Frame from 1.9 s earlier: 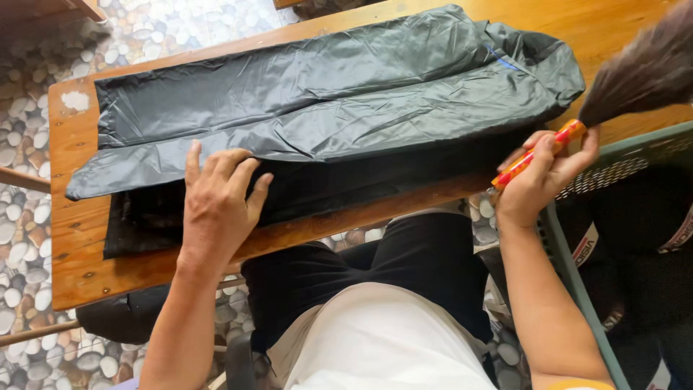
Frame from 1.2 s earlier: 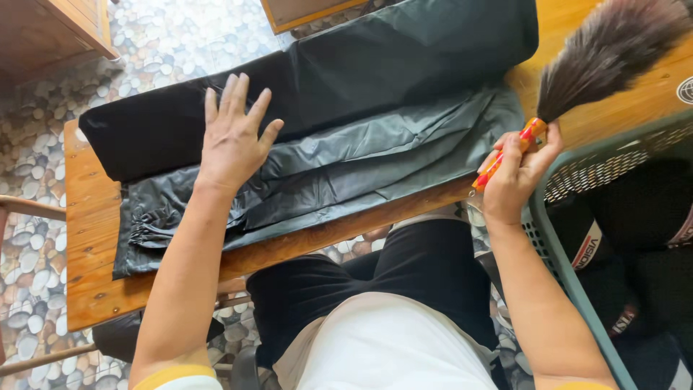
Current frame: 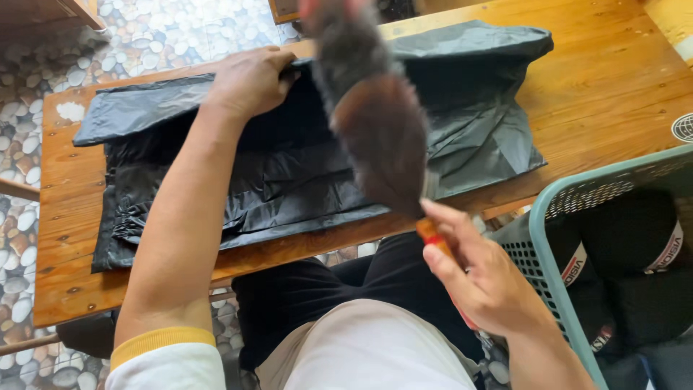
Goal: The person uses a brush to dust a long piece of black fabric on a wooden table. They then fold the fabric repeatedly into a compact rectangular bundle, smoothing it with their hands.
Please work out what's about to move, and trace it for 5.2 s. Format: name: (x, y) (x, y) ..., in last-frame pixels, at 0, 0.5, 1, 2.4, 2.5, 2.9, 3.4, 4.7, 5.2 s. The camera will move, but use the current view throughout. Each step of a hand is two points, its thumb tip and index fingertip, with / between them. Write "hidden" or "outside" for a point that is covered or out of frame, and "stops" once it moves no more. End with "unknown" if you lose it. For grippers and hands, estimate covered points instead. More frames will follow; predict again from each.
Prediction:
black fabric garment: (309, 146) (291, 137) (272, 150) (248, 156) (239, 153) (239, 153) (239, 153) (360, 141) (334, 139)
feather duster with orange handle: (379, 130) (497, 152) (391, 99) hidden hidden (277, 152) (337, 93) (558, 67) (559, 55)
left hand: (294, 75)/(290, 66) (286, 60)/(280, 49) (295, 67)/(284, 62) (316, 133)/(301, 102) (318, 145)/(301, 102) (281, 230)/(257, 193) (228, 228)/(212, 199) (286, 133)/(283, 123) (275, 99)/(259, 86)
right hand: (432, 253)/(424, 203) (517, 249)/(518, 208) (482, 117)/(481, 89) unknown

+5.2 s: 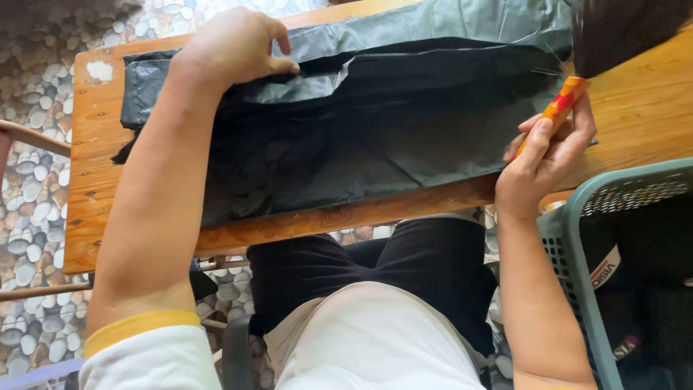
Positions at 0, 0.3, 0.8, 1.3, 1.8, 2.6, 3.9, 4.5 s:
black fabric garment: (352, 114) (343, 108) (341, 110) (344, 107) (346, 106) (278, 111) (325, 110) (254, 126)
feather duster with orange handle: (617, 30) (606, 20) (567, 28) (574, 7) (499, 19) (360, 123) (293, 157) (341, 119)
left hand: (296, 69)/(281, 54) (307, 38)/(287, 52) (269, 95)/(267, 83) unknown
right hand: (550, 122)/(578, 91) (540, 118)/(564, 88) (526, 112)/(547, 81) (524, 112)/(545, 82) (463, 141)/(482, 106) (405, 221)/(409, 191) (376, 252)/(375, 215) (401, 228)/(400, 197)

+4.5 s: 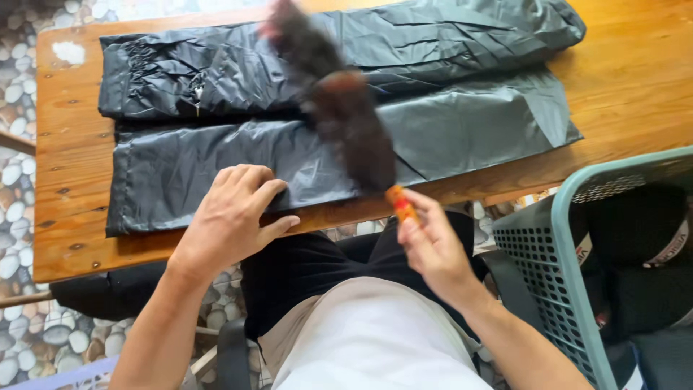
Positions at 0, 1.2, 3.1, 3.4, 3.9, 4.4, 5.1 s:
black fabric garment: (298, 121) (307, 79) (299, 79) (291, 82) (316, 80) (312, 84) (305, 92)
feather duster with orange handle: (346, 117) (476, 50) (149, 172) (409, 66) (236, 169) (606, 7) (619, 5)
left hand: (295, 218)/(278, 186) (238, 51)/(228, 49) (91, 60)/(88, 74) (110, 61)/(89, 73) (108, 66)/(91, 67) stops
right hand: (409, 224)/(405, 194) (468, 193)/(479, 162) (263, 260)/(248, 220) (440, 168)/(450, 136) (335, 267)/(322, 224) (557, 84)/(578, 71) (641, 73)/(671, 56)

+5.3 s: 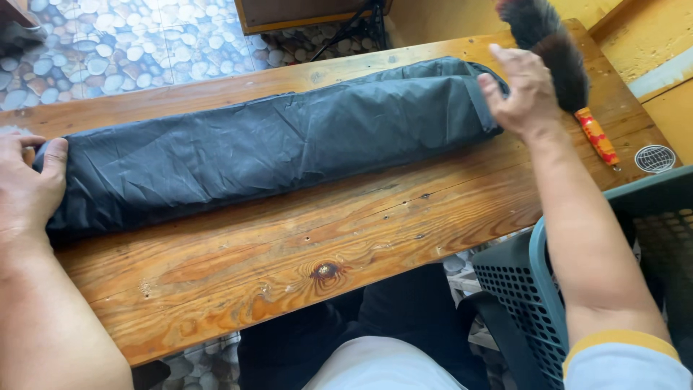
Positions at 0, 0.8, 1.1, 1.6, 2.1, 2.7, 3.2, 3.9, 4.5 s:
black fabric garment: (276, 146) (304, 143) (309, 140) (316, 137) (322, 137) (323, 140) (318, 144) (317, 142) (332, 136)
left hand: (61, 141)/(42, 142) (70, 146)/(45, 147) (76, 147)/(52, 147) (79, 145)/(48, 144) (391, 134)/(376, 91) (388, 131)/(368, 96) (384, 133)/(365, 97) (383, 131)/(361, 96) (219, 134)/(198, 105)
right hand: (484, 76)/(493, 45) (421, 77)/(435, 80) (426, 79)/(438, 76) (424, 80)/(437, 78) (425, 79)/(437, 78) (433, 64)/(436, 62) (376, 102)/(371, 83) (408, 87)/(409, 75) (408, 88)/(409, 78)

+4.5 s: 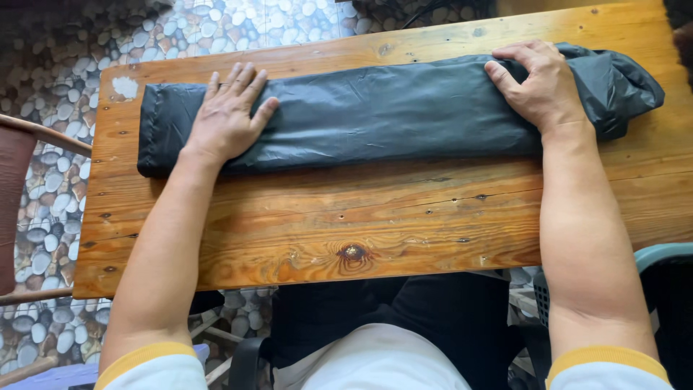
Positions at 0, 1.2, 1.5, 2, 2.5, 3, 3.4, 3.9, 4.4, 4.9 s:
left hand: (276, 100)/(265, 70) (221, 101)/(215, 80) (221, 102)/(215, 80) (221, 102)/(215, 80) (199, 108)/(174, 118) (199, 119)/(179, 129) (196, 115)/(172, 126) (191, 103)/(176, 108) (177, 87)/(170, 81) (187, 86)/(215, 97)

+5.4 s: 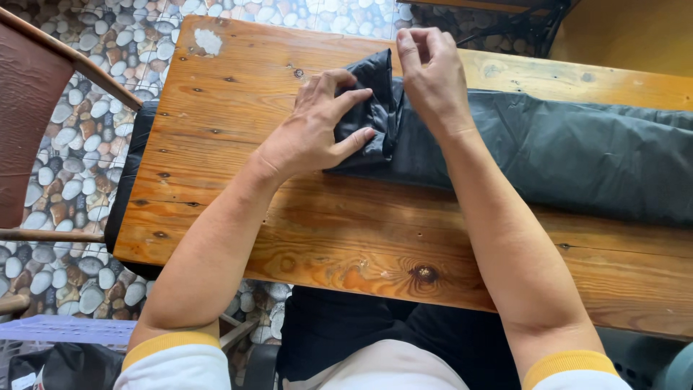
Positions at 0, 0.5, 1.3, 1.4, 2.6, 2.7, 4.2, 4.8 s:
black fabric garment: (520, 149) (536, 154) (553, 150) (551, 150) (549, 153) (548, 152) (577, 140) (574, 141)
left hand: (371, 134)/(371, 93) (375, 151)/(377, 95) (398, 124)/(389, 83) (407, 122)/(396, 82) (358, 107)/(333, 129) (362, 108)/(336, 129) (380, 134)/(362, 131) (380, 143)/(360, 120)
right hand: (403, 33)/(402, 38) (361, 149)/(373, 104) (367, 158)/(378, 112) (368, 159)/(376, 113) (368, 151)/(378, 110) (369, 150)/(379, 109) (399, 126)/(389, 95) (402, 128)/(407, 98)

